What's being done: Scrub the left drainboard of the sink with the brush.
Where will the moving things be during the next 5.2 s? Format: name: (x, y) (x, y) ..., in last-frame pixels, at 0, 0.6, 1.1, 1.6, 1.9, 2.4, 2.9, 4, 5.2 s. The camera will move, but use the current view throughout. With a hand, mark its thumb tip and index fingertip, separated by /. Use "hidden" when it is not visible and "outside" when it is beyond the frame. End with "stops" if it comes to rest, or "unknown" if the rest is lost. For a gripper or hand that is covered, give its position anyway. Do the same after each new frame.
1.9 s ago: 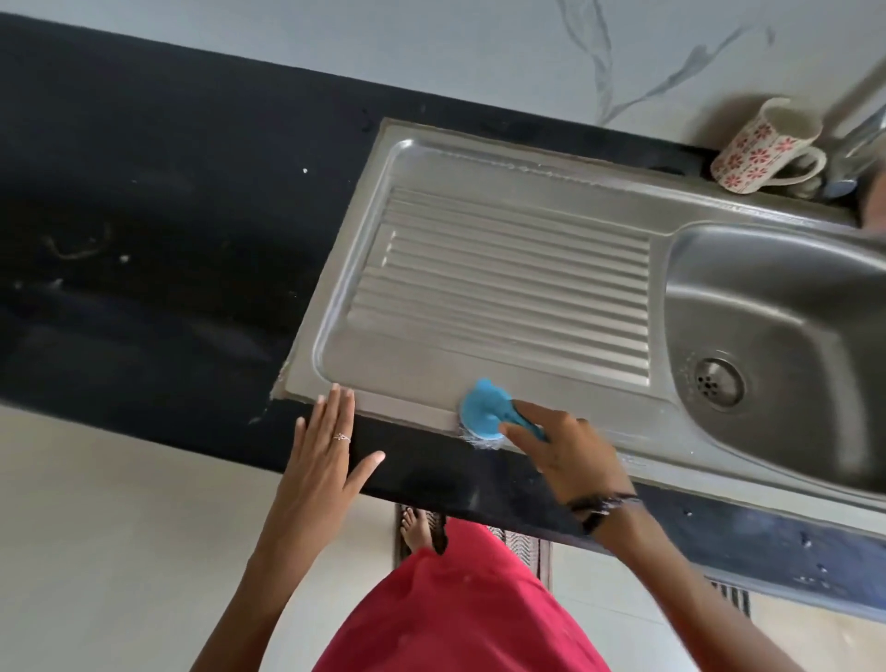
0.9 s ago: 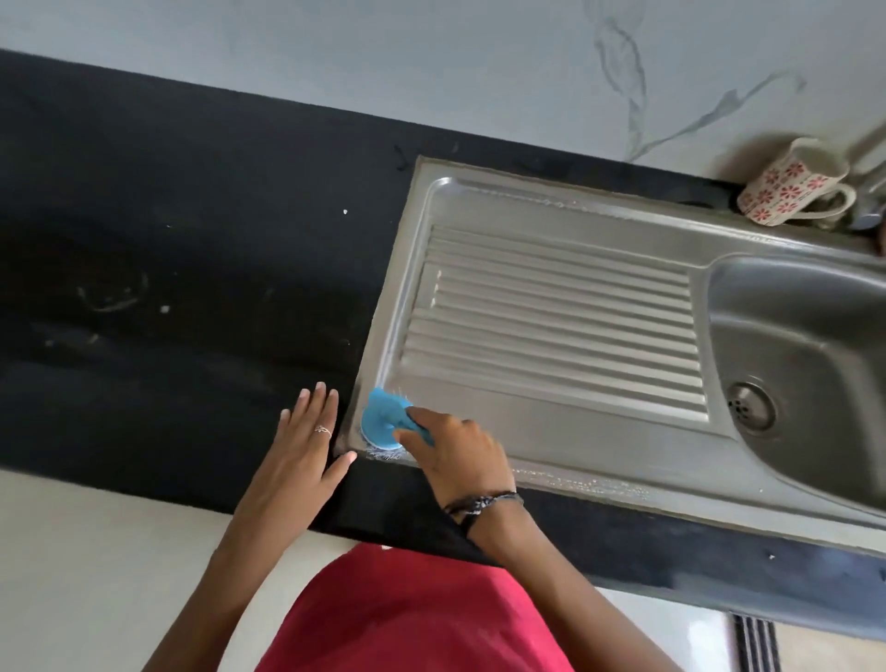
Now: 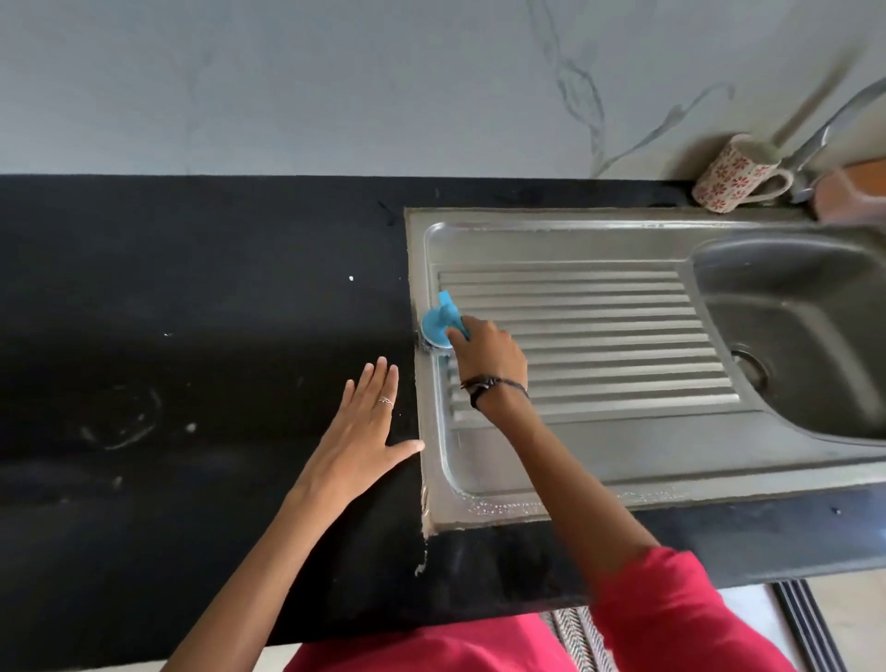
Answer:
blue scrub brush: (443, 323) (431, 232) (426, 227) (444, 276) (465, 223) (875, 225) outside outside (493, 235)
left hand: (425, 431)/(390, 353) (433, 367)/(399, 298) (427, 343)/(398, 280) (433, 334)/(404, 275) (471, 316)/(451, 259) (786, 276)/(790, 243) outside outside (520, 335)/(470, 288)
right hand: (454, 327)/(457, 331) (445, 229)/(451, 239) (439, 227)/(444, 236) (457, 278)/(462, 290) (477, 221)/(476, 234) outside/(878, 248) outside outside (498, 234)/(499, 254)

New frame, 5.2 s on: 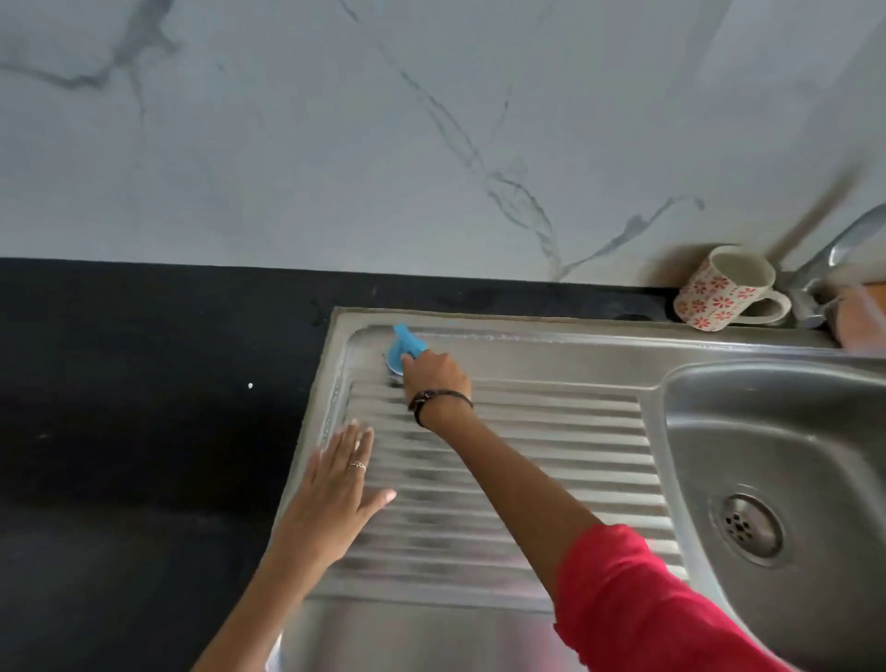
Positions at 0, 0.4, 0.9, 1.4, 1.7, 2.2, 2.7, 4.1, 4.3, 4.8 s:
blue scrub brush: (406, 351) (546, 365) (422, 390) (546, 403) (339, 393) (372, 405) (542, 435) (418, 533) (373, 468) (325, 517)
left hand: (402, 483)/(360, 415) (416, 509)/(388, 434) (400, 542)/(380, 467) (352, 548)/(336, 486) (325, 562)/(310, 500) (348, 589)/(346, 529) (459, 651)/(429, 539) outside/(286, 619) outside/(276, 619) outside/(252, 635)
right hand: (407, 352)/(417, 369) (561, 371)/(572, 384) (434, 394)/(443, 407) (552, 415)/(564, 432) (361, 410)/(363, 409) (408, 422)/(406, 420) (567, 467)/(564, 462) (463, 564)/(460, 549) (407, 484)/(405, 470) (367, 530)/(368, 516)

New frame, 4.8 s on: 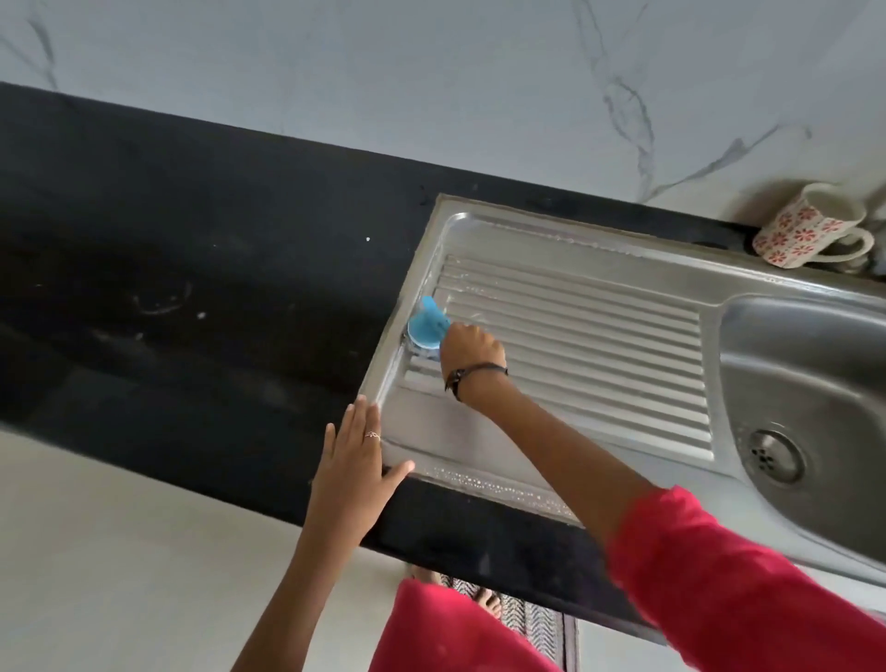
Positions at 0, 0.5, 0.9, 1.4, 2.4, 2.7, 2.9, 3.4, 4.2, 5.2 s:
blue scrub brush: (429, 327) (452, 429) (501, 302) (696, 375) (530, 376) (656, 422) (701, 446) (615, 454) (778, 507) (741, 392)
left hand: (413, 452)/(371, 388) (419, 459)/(371, 392) (457, 451)/(435, 382) (481, 460)/(471, 399) (468, 467)/(452, 419) (475, 486)/(455, 432) (484, 513)/(456, 438) (503, 523)/(468, 445) (563, 539)/(562, 472) (732, 460)/(709, 397)
right hand: (461, 339)/(458, 338) (479, 437)/(482, 432) (529, 315)/(525, 315) (714, 397)/(719, 407) (558, 397)/(552, 396) (704, 455)/(693, 455) (729, 476)/(718, 477) (662, 476)/(654, 476) (819, 551)/(806, 544) (787, 410)/(765, 409)

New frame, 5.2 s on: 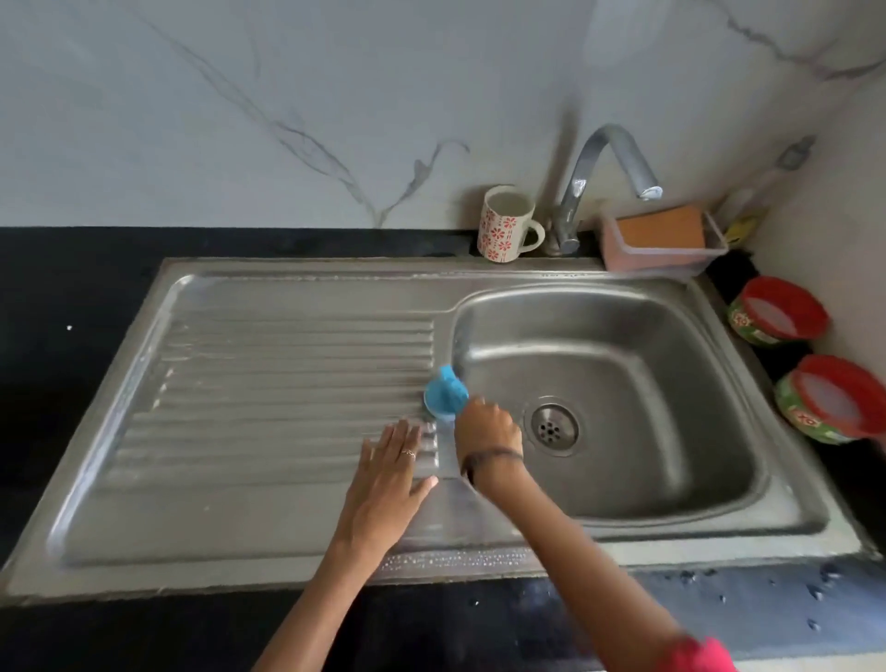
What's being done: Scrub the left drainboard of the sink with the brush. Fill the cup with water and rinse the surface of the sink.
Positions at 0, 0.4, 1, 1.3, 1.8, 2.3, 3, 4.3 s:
blue scrub brush: (446, 395) (445, 346) (445, 320) (466, 390) (621, 403) (869, 458) outside hidden
left hand: (438, 465)/(415, 409) (424, 431)/(406, 375) (422, 412)/(410, 355) (417, 420)/(407, 366) (530, 430)/(517, 365) (739, 487)/(737, 420) (776, 477)/(776, 426) (469, 353)/(455, 309)
right hand: (477, 403)/(474, 404) (475, 358)/(471, 359) (472, 330)/(470, 333) (489, 401)/(497, 396) (638, 419)/(648, 426) outside/(873, 500) outside (508, 208)/(524, 230)

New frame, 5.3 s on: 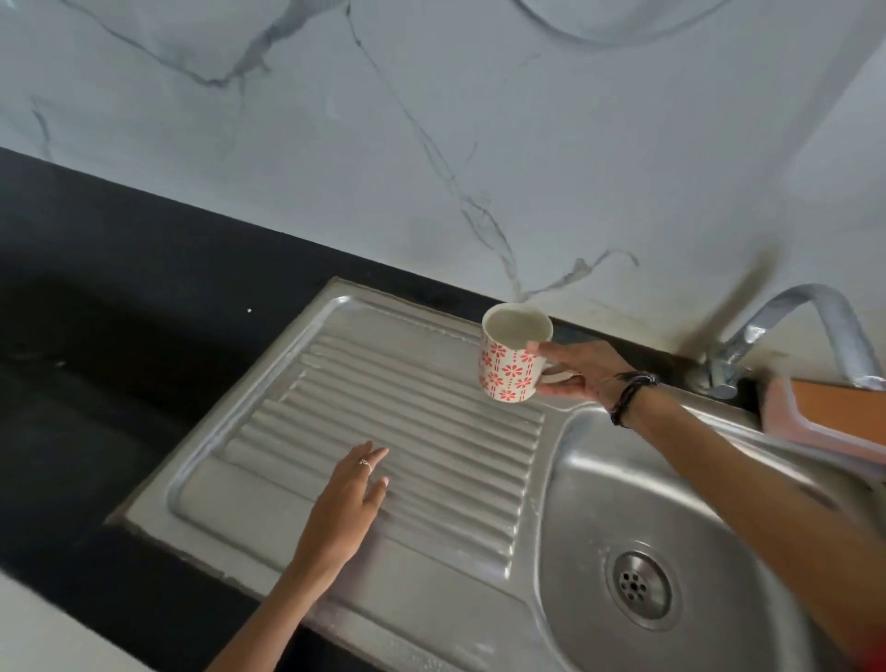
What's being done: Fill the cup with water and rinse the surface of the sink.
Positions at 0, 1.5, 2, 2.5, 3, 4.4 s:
white mug with red flower pattern: (514, 353) (368, 306) (332, 324) (296, 355) (269, 400) (264, 494)
left hand: (386, 478)/(389, 442) (324, 329)/(316, 324) (266, 343)/(279, 323) (220, 387)/(234, 386) (224, 439)/(228, 431) (199, 553)/(215, 492)
right hand: (531, 353)/(538, 357) (351, 287)/(376, 296) (301, 308)/(341, 311) (274, 341)/(302, 339) (228, 396)/(276, 381) (211, 514)/(266, 472)

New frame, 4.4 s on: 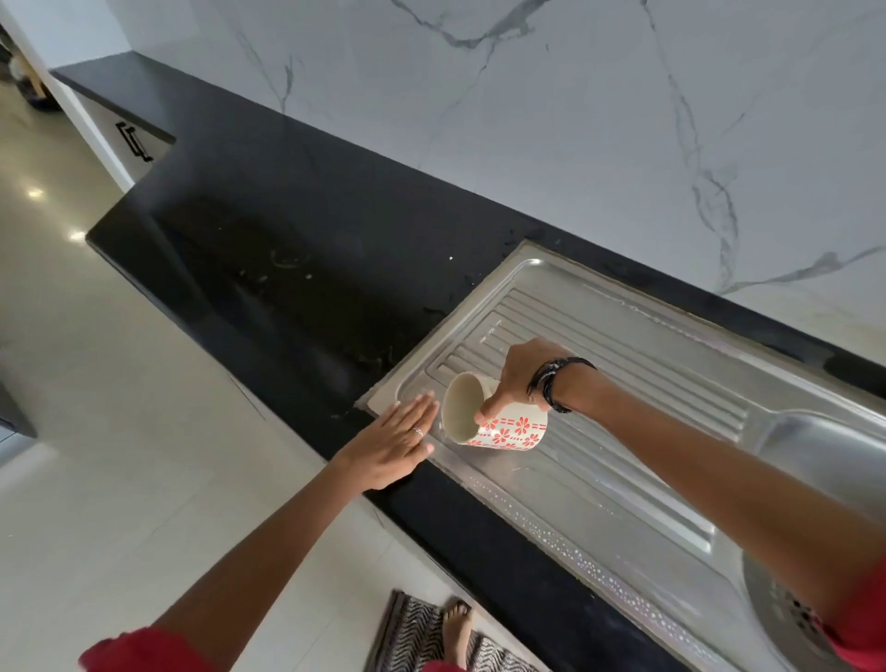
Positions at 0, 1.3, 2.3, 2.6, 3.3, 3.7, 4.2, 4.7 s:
white mug with red flower pattern: (494, 413) (631, 510) (719, 499) (648, 461) (590, 332) (626, 333) (671, 339) (660, 296)
left hand: (437, 447)/(437, 404) (513, 495)/(532, 452) (512, 434)/(480, 388) (477, 398)/(445, 361) (526, 331)/(522, 311) (559, 317)/(556, 297) (592, 296)/(578, 279) (577, 284)/(553, 260)
right hand: (472, 414)/(507, 392) (609, 517)/(637, 474) (705, 478)/(763, 520) (640, 446)/(665, 459) (594, 323)/(620, 351) (631, 315)/(642, 351) (680, 324)/(685, 350) (657, 278)/(672, 299)

